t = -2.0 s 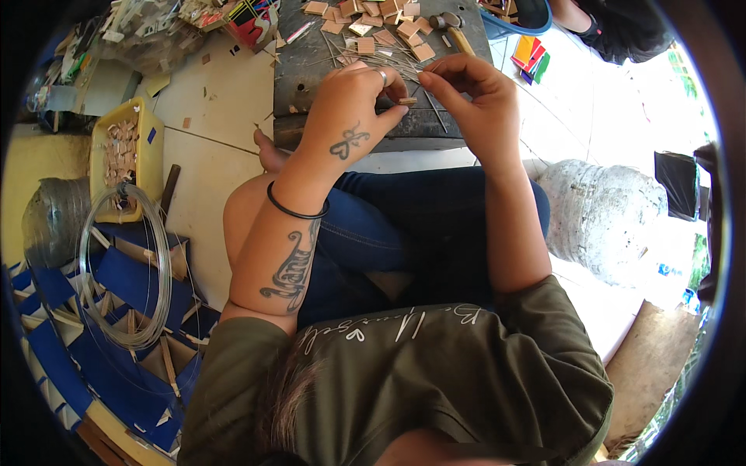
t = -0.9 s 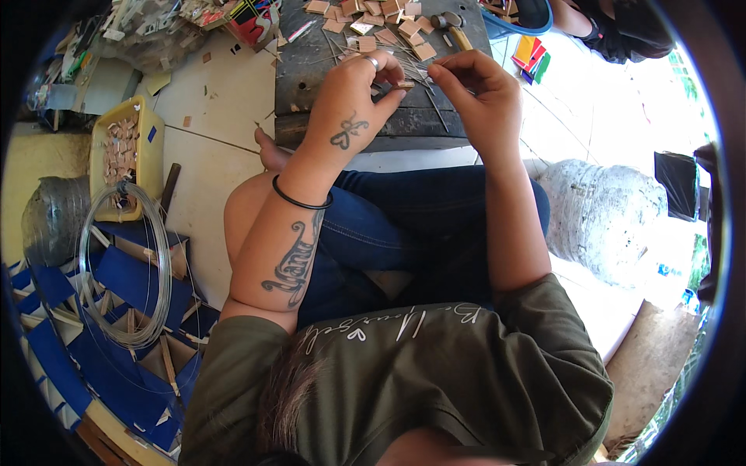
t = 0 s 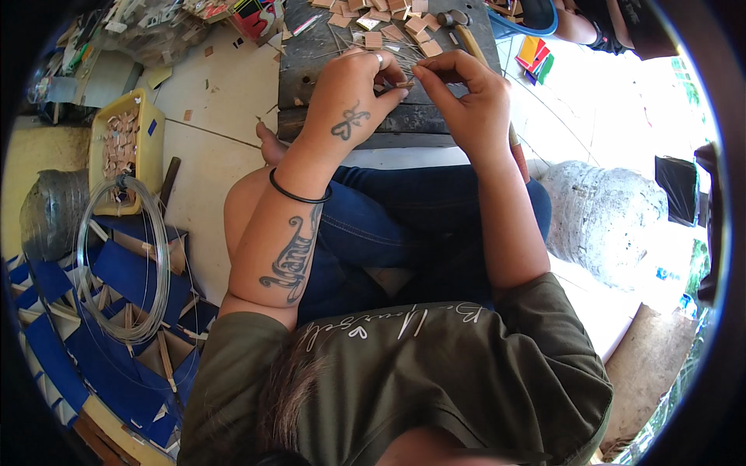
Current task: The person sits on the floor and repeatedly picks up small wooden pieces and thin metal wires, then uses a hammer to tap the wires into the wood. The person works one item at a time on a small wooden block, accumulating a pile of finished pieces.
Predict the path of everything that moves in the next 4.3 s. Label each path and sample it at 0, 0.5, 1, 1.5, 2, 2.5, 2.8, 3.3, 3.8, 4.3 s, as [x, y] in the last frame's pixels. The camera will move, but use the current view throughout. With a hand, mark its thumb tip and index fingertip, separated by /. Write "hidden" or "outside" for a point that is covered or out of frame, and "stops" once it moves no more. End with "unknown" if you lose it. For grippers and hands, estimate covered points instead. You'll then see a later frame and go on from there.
wooden-handled hammer: [473, 48] [473, 48] [495, 91] [509, 121] [495, 142] [499, 131] [515, 126] [504, 163] [477, 182] [497, 159]
small square wooden piece: [403, 85] [398, 77] hidden hidden hidden hidden hidden [384, 105] [376, 105] [381, 117]
left hand: [404, 92]/[396, 78] [411, 85]/[403, 73] [413, 77]/[406, 76] [415, 77]/[405, 78] [413, 76]/[405, 78] [412, 78]/[403, 78] [411, 78]/[401, 78] [388, 123]/[391, 106] [379, 120]/[388, 105] [374, 106]/[376, 95]
right hand: [419, 74]/[425, 67] [409, 72]/[417, 66] [503, 131]/[519, 102] [531, 198]/[535, 156] [524, 210]/[530, 169] [525, 205]/[532, 165] [528, 200]/[535, 159] [512, 220]/[520, 187] [490, 226]/[494, 196] [506, 209]/[516, 176]

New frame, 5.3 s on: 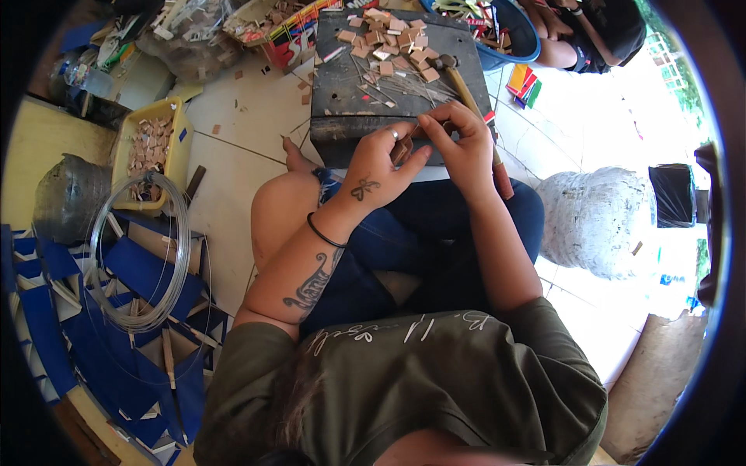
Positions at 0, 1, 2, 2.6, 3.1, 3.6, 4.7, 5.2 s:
wooden-handled hammer: [469, 101] [469, 101] [469, 101] [469, 101] [469, 101] [469, 101] [495, 160] [487, 159]
small square wooden piece: [402, 149] [423, 139] hidden hidden [426, 154] [424, 146] hidden hidden
thin metal wire: [414, 129] [429, 133] hidden [429, 134] [432, 136] hidden hidden hidden
left hand: [427, 149]/[420, 134] [422, 143]/[417, 147] [423, 146]/[418, 141] [425, 144]/[428, 163] [427, 149]/[427, 167] [428, 147]/[426, 143] [413, 108]/[408, 108] [417, 112]/[409, 115]
right hand: [421, 120]/[426, 123] [434, 120]/[425, 133] [430, 124]/[436, 133] [435, 127]/[432, 137] [438, 127]/[435, 141] [442, 118]/[447, 124] [503, 200]/[495, 174] [506, 208]/[505, 166]

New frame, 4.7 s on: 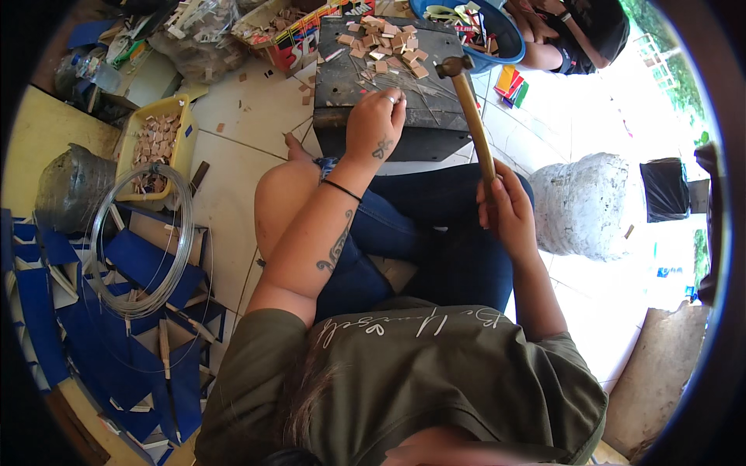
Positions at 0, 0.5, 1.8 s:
wooden-handled hammer: [479, 137] [470, 131] [461, 134]
right hand: [491, 180]/[483, 158] [494, 184]/[490, 145] [485, 179]/[480, 143]

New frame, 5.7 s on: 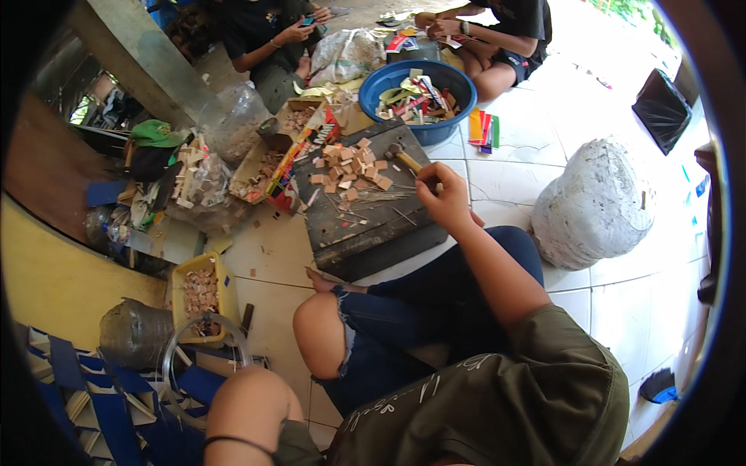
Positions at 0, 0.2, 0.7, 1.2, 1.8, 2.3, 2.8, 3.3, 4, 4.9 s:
right hand: [418, 183]/[422, 180] [420, 181]/[424, 179] [422, 178]/[426, 175] [411, 182]/[416, 180] [420, 173]/[417, 166] [417, 177]/[416, 172] [396, 207]/[396, 202] [388, 210]/[391, 206] stops

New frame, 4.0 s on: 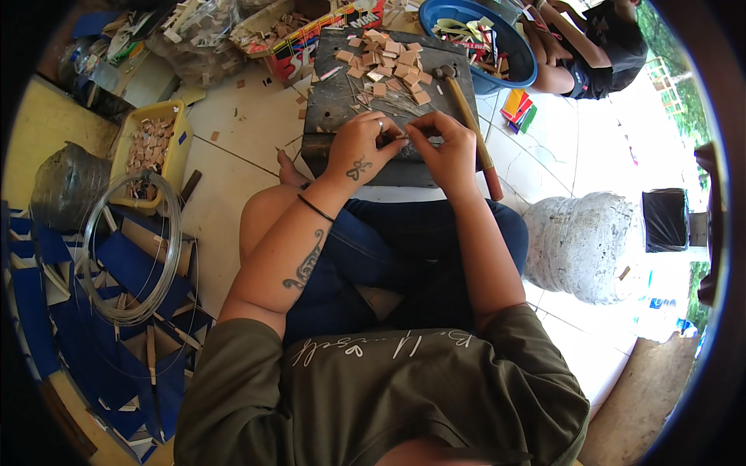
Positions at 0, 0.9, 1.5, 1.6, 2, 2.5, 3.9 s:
wooden-handled hammer: [472, 123] [472, 123] [472, 123] [472, 123] [484, 127] [469, 174] [477, 112]
right hand: [410, 130]/[415, 127] [411, 131]/[417, 129] [450, 126]/[470, 109] [469, 137]/[490, 119] [488, 160]/[489, 140] [483, 218]/[488, 180] [403, 119]/[406, 118]

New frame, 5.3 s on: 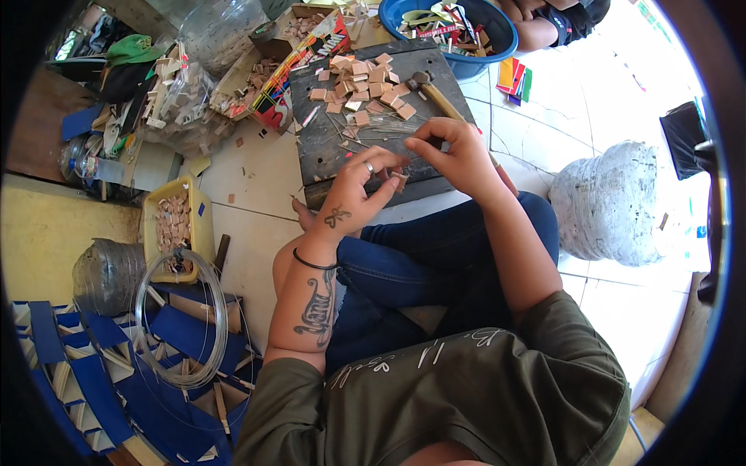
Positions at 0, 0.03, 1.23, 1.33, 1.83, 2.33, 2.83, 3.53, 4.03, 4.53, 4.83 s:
wooden-handled hammer: [452, 113] [452, 113] [462, 211] [467, 213] [470, 211] [467, 206] [470, 142] [433, 105] stops
small square wooden piece: hidden hidden hidden hidden hidden hidden hidden hidden [356, 116] [397, 151] [401, 158]
left hand: [399, 174]/[404, 169] [400, 176]/[404, 170] [404, 150]/[398, 153] [404, 150]/[398, 153] [403, 150]/[398, 152] [402, 152]/[399, 152] [334, 140]/[335, 139] [196, 157]/[184, 147] [363, 120]/[356, 108] [398, 158]/[395, 153] [402, 167]/[400, 159]
right hand: [406, 144]/[415, 145] [405, 144]/[414, 145] [504, 229]/[490, 192] [508, 227]/[495, 190] [509, 227]/[498, 191] [506, 224]/[495, 187] [487, 155]/[484, 129] [431, 153]/[439, 146] [427, 151]/[432, 142] [428, 129]/[434, 130] [428, 123]/[428, 120]

